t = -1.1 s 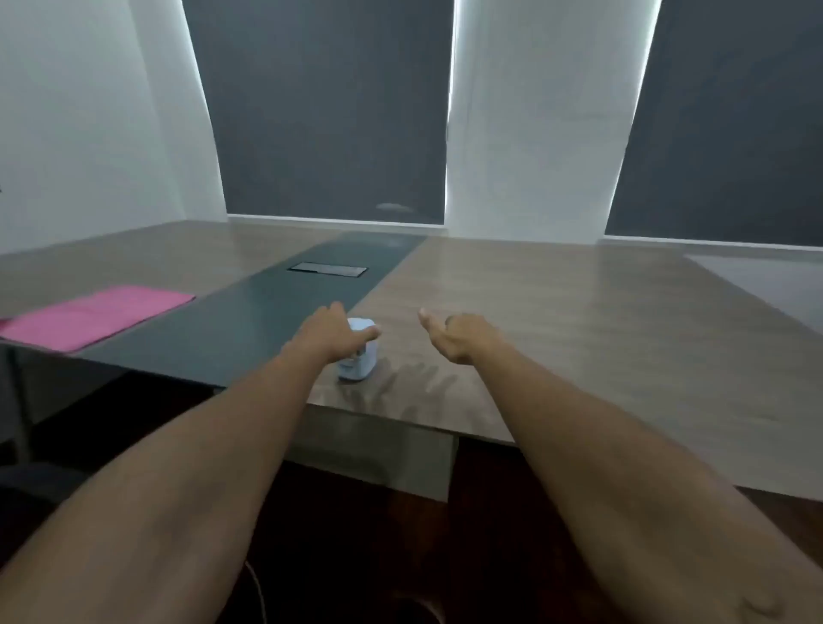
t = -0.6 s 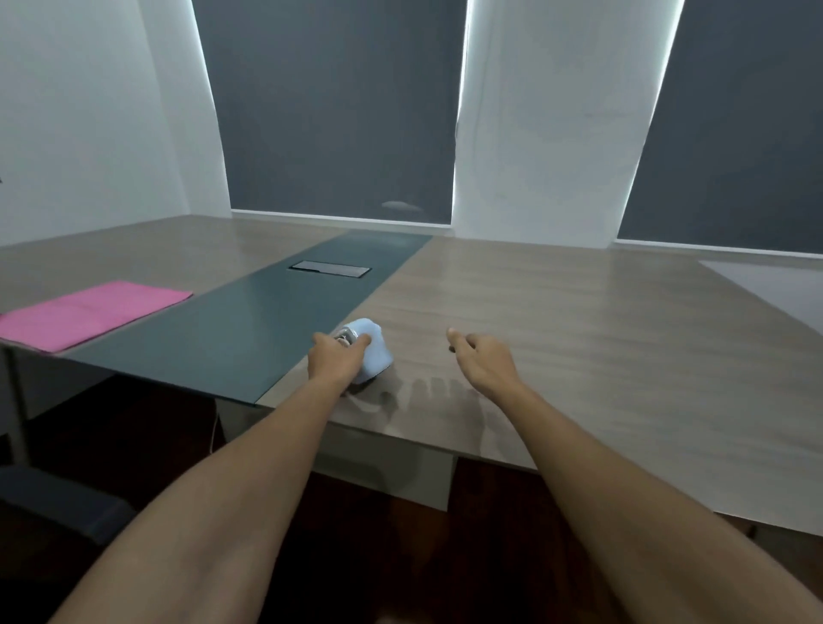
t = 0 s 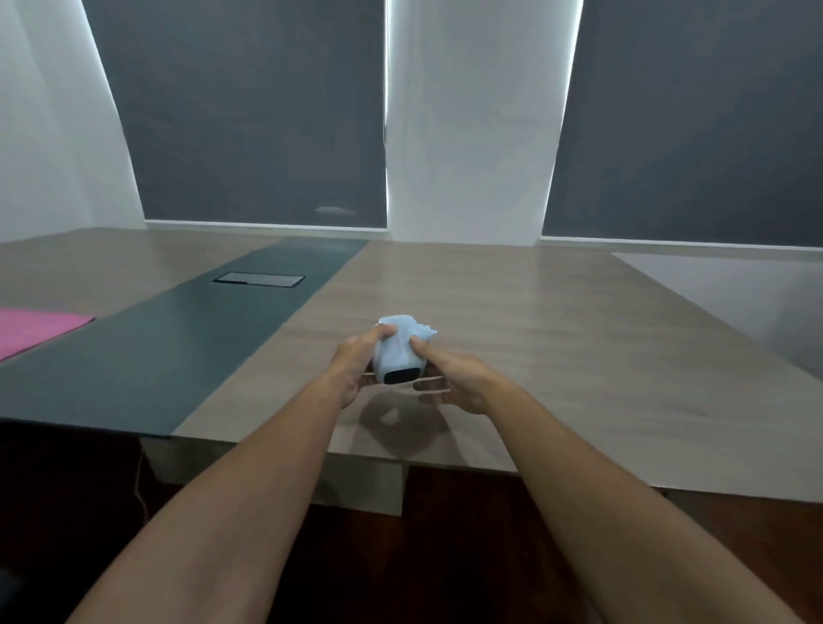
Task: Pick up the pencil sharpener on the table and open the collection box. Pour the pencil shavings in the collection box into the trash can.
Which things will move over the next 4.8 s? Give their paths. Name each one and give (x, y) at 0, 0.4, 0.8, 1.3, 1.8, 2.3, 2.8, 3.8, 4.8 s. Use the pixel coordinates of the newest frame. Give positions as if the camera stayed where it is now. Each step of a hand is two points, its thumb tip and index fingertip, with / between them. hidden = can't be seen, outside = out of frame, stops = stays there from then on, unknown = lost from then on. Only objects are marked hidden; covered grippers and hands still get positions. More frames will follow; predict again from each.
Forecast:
light blue pencil sharpener: (399, 349) (420, 343) (426, 358) (434, 373) stops
translucent shavings collection box: hidden (459, 356) (490, 367) (547, 364) outside outside outside outside outside
left hand: (396, 329)/(393, 340) (417, 327)/(415, 331) (437, 356)/(408, 337) (471, 323)/(433, 303) (809, 439)/(793, 468) outside outside outside (805, 555)/(769, 560)
right hand: (410, 339)/(408, 360) (466, 341)/(461, 355) (498, 373)/(503, 360) (557, 372)/(567, 357) outside outside outside outside outside

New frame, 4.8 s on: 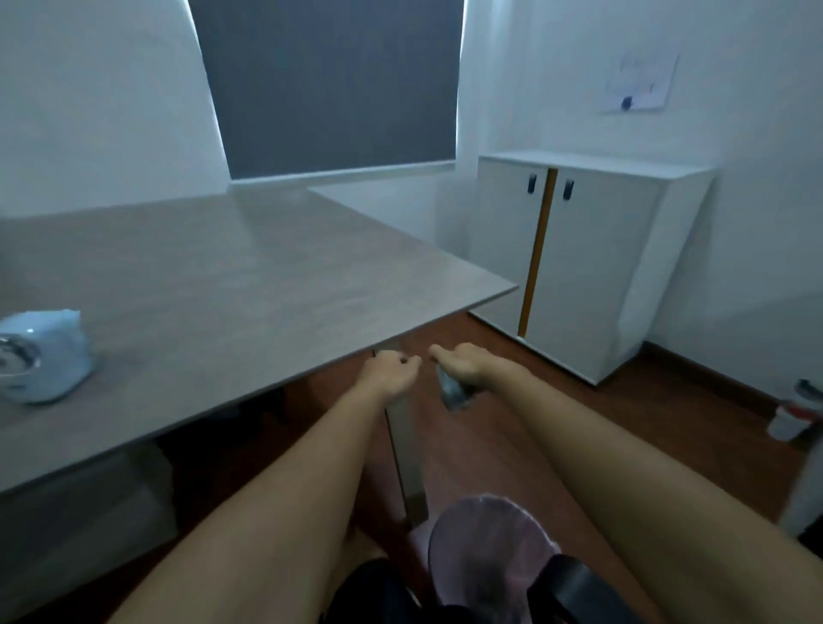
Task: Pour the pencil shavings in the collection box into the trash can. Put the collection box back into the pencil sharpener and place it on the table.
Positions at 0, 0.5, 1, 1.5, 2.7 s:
light blue pencil sharpener: (42, 355) (42, 355) (5, 352) (27, 343) outside
translucent shavings collection box: (453, 386) (311, 267) (130, 295) (122, 308) hidden
left hand: (418, 355)/(410, 371) (204, 248)/(214, 276) outside (33, 317)/outside outside
right hand: (429, 346)/(450, 367) (278, 220)/(301, 249) (99, 249)/(139, 281) (115, 274)/(131, 298) (6, 265)/outside

